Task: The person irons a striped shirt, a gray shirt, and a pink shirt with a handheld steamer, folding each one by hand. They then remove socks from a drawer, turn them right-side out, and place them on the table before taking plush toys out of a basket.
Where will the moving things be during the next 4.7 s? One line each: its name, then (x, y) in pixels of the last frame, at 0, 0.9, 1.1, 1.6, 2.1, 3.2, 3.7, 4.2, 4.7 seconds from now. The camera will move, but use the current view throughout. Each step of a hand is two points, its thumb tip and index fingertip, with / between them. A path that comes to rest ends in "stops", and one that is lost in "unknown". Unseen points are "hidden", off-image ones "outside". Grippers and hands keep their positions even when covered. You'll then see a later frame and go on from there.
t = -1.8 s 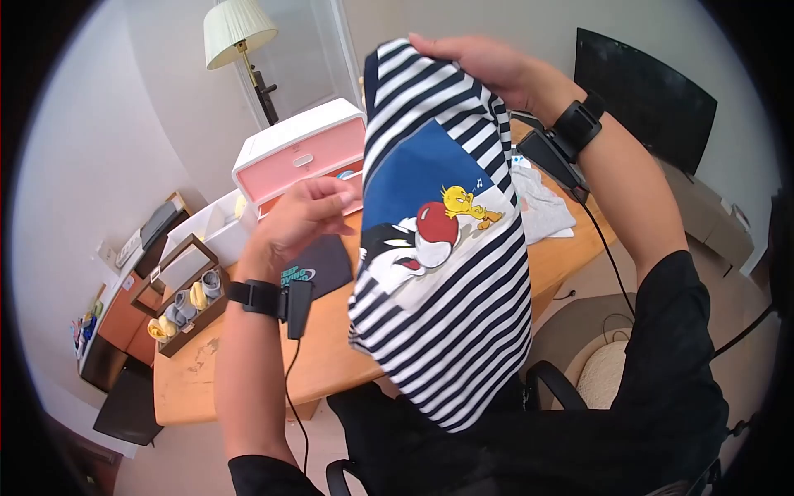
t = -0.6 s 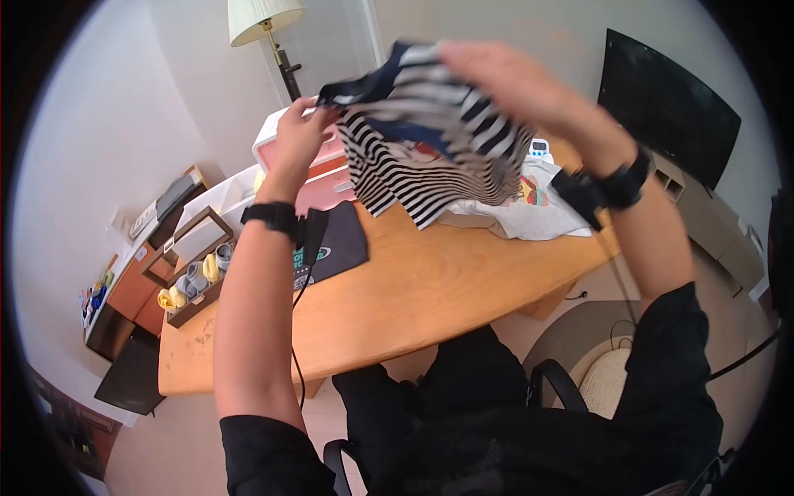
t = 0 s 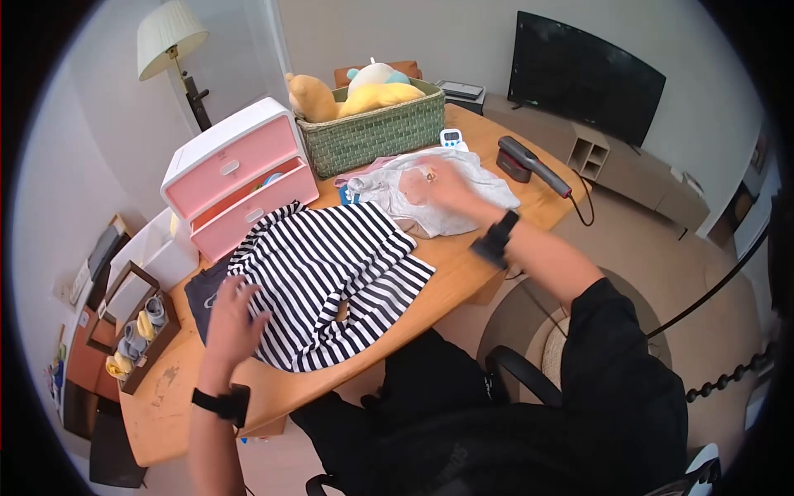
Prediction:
navy and white striped shirt: (323, 275) (297, 287) (303, 288) (304, 302) (312, 298) (315, 306) stops
gray and pink handheld steamer: (525, 161) (417, 141) (338, 217) (321, 267) (360, 234) (349, 231) (305, 250) (332, 228) (332, 295)
left hand: (264, 317)/(254, 290) (344, 363)/(343, 317) (358, 376)/(357, 329) (357, 417)/(362, 361) (309, 330)/(289, 290) (237, 302)/(212, 292) (296, 325)/(265, 285) unknown
right hand: (412, 184)/(414, 164) (464, 165)/(453, 130) (393, 227)/(366, 191) (372, 281)/(348, 246) (403, 252)/(388, 216) (392, 246)/(377, 215) (350, 263)/(334, 235) (373, 240)/(359, 212) (392, 306)/(361, 276)

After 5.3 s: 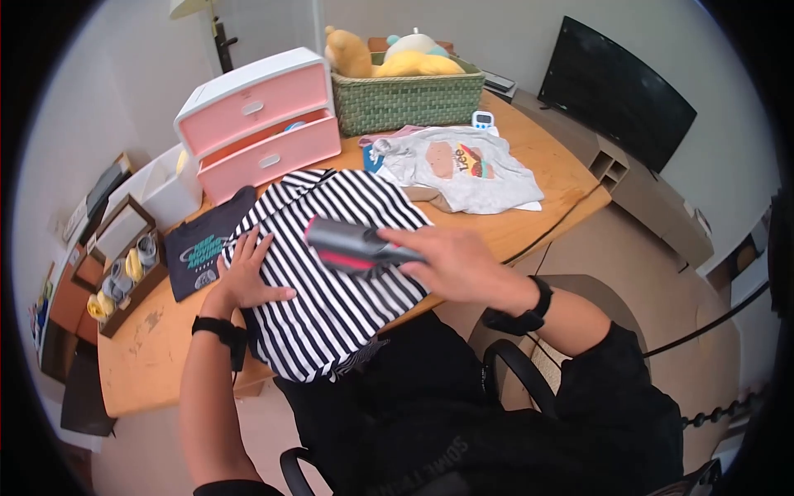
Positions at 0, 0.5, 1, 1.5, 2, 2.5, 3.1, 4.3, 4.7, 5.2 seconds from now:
navy and white striped shirt: (329, 273) (333, 266) (326, 271) (328, 270) (329, 269) (330, 268) (326, 269) (337, 261) (326, 257) (315, 256)
gray and pink handheld steamer: (354, 244) (415, 226) (316, 232) (365, 181) (348, 257) (393, 225) (395, 252) (428, 219) stops
right hand: (411, 269)/(389, 231) (464, 251)/(444, 215) (364, 249)/(346, 216) (397, 200)/(388, 173) (403, 271)/(378, 241) (439, 256)/(422, 220) (448, 274)/(426, 241) (475, 249)/(464, 212) (474, 250)/(465, 214) (470, 251)/(457, 211)

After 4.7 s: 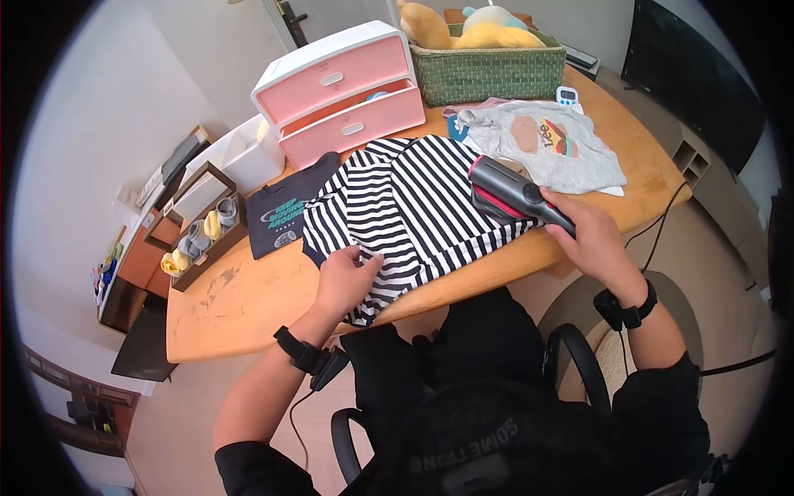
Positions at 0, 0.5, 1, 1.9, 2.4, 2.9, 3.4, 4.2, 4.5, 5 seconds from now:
navy and white striped shirt: (407, 223) (395, 221) (388, 228) (396, 229) (396, 227) (414, 216) (430, 224) stops
gray and pink handheld steamer: (511, 192) (510, 192) (430, 201) (395, 180) (403, 186) (440, 142) (450, 147) (444, 146) (447, 135) (460, 130)
light gray shirt with colorful print: (546, 144) (546, 144) (546, 144) (546, 144) (546, 144) (546, 144) (558, 136) (568, 139) stops
left hand: (378, 257)/(367, 270) (438, 293)/(416, 247) (448, 324)/(439, 272) (441, 340)/(443, 296) (441, 341)/(446, 293) (443, 347)/(447, 292) (366, 211)/(355, 172) (375, 151)/(357, 154) (372, 156)/(367, 162) (357, 155)/(369, 136)
right hand: (553, 229)/(546, 191) (549, 230)/(538, 187) (480, 224)/(461, 183) (429, 196)/(419, 169) (444, 197)/(429, 169) (474, 155)/(465, 129) (516, 145)/(506, 142) (494, 169)/(487, 142) (498, 149)/(493, 129) (507, 145)/(505, 129)

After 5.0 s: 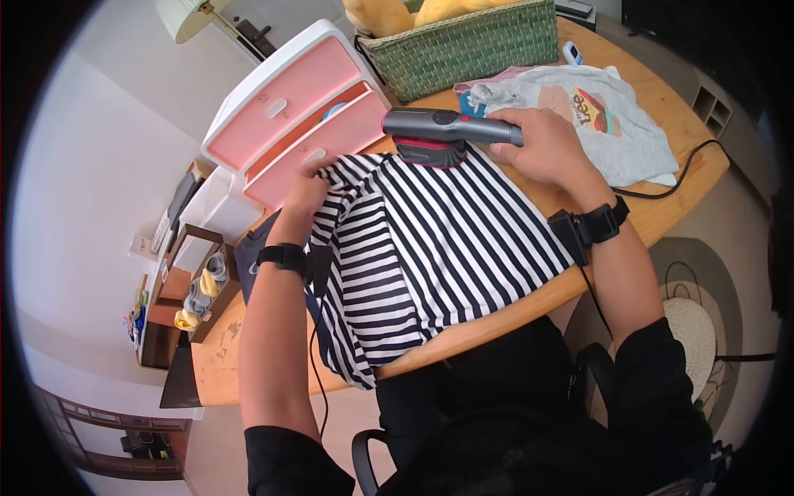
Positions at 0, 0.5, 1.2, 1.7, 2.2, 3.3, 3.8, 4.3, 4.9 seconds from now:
navy and white striped shirt: (422, 248) (426, 263) (405, 269) (419, 263) (410, 267) stops
gray and pink handheld steamer: (440, 130) (442, 132) (445, 127) (443, 126) (442, 123) (423, 144) (525, 159) (464, 172) (422, 174)
left hand: (326, 187)/(336, 159) (366, 250)/(385, 251) (384, 260)/(407, 238) (406, 189)/(409, 179) (456, 260)/(449, 234) (369, 269)/(355, 228) stops
right hand: (497, 147)/(493, 123) (495, 151)/(491, 124) (494, 151)/(489, 123) (492, 152)/(487, 126) (492, 152)/(488, 123) (481, 172)/(467, 137) (596, 192)/(580, 156) (532, 196)/(516, 163) (483, 196)/(465, 160)

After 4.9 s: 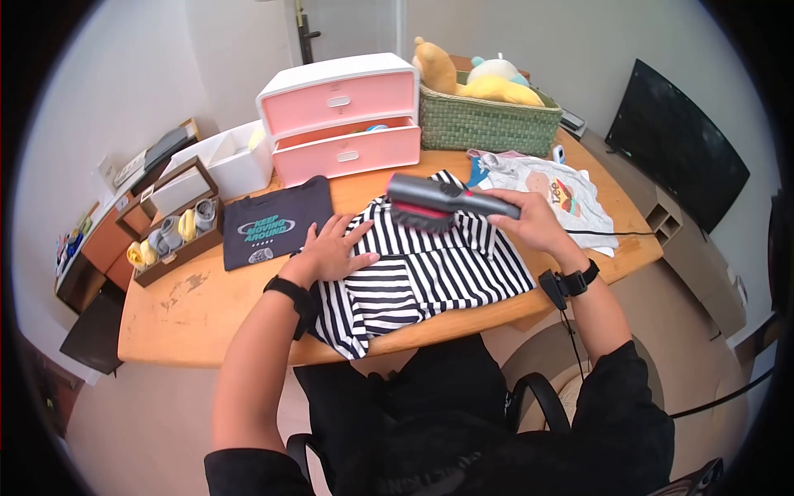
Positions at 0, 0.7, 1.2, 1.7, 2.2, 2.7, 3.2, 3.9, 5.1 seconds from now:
gray and pink handheld steamer: (438, 200) (490, 187) (455, 180) (442, 200) (496, 189) (482, 218) (526, 181) (549, 179) (550, 183)
right hand: (491, 220)/(484, 194) (540, 212)/(537, 189) (496, 201)/(496, 182) (494, 219)/(487, 193) (535, 215)/(536, 192) (531, 240)/(526, 215) (565, 208)/(566, 190) (576, 208)/(584, 190) (492, 309)/(494, 295)

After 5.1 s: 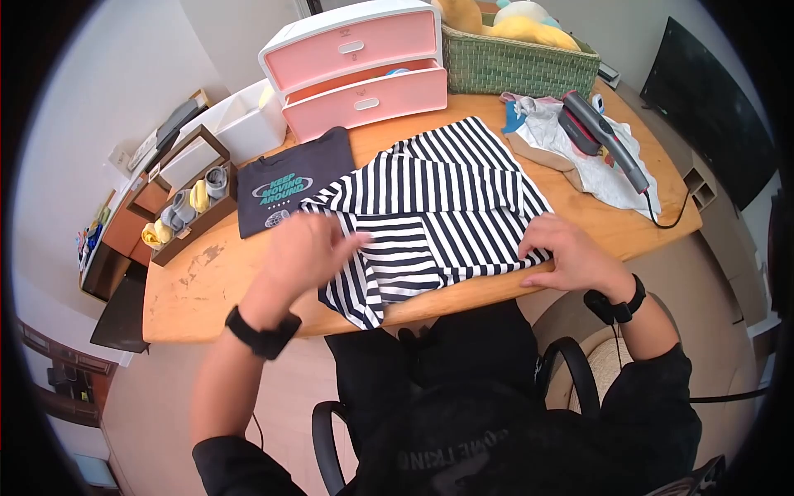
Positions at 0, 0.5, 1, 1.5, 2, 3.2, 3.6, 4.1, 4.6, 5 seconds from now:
navy and white striped shirt: (428, 217) (433, 220) (427, 224) (420, 234) (412, 241) (417, 232) (415, 230) (410, 230) (427, 229) (425, 230)
left hand: (357, 246)/(329, 247) (379, 326)/(378, 313) (355, 338)/(372, 315) (310, 322)/(323, 313) (304, 237)/(310, 216) (368, 259)/(341, 267) (402, 299)/(392, 282) (407, 275)/(396, 264) (355, 284)/(337, 286) (349, 264)/(335, 260)
right hand: (529, 275)/(532, 259) (551, 258)/(553, 248) (566, 250)/(563, 243) (555, 283)/(549, 279) (505, 246)/(497, 219) (462, 187)/(461, 178) (437, 240)/(394, 234) (422, 261)/(408, 258) (469, 211)/(490, 214) (510, 241)/(518, 213)

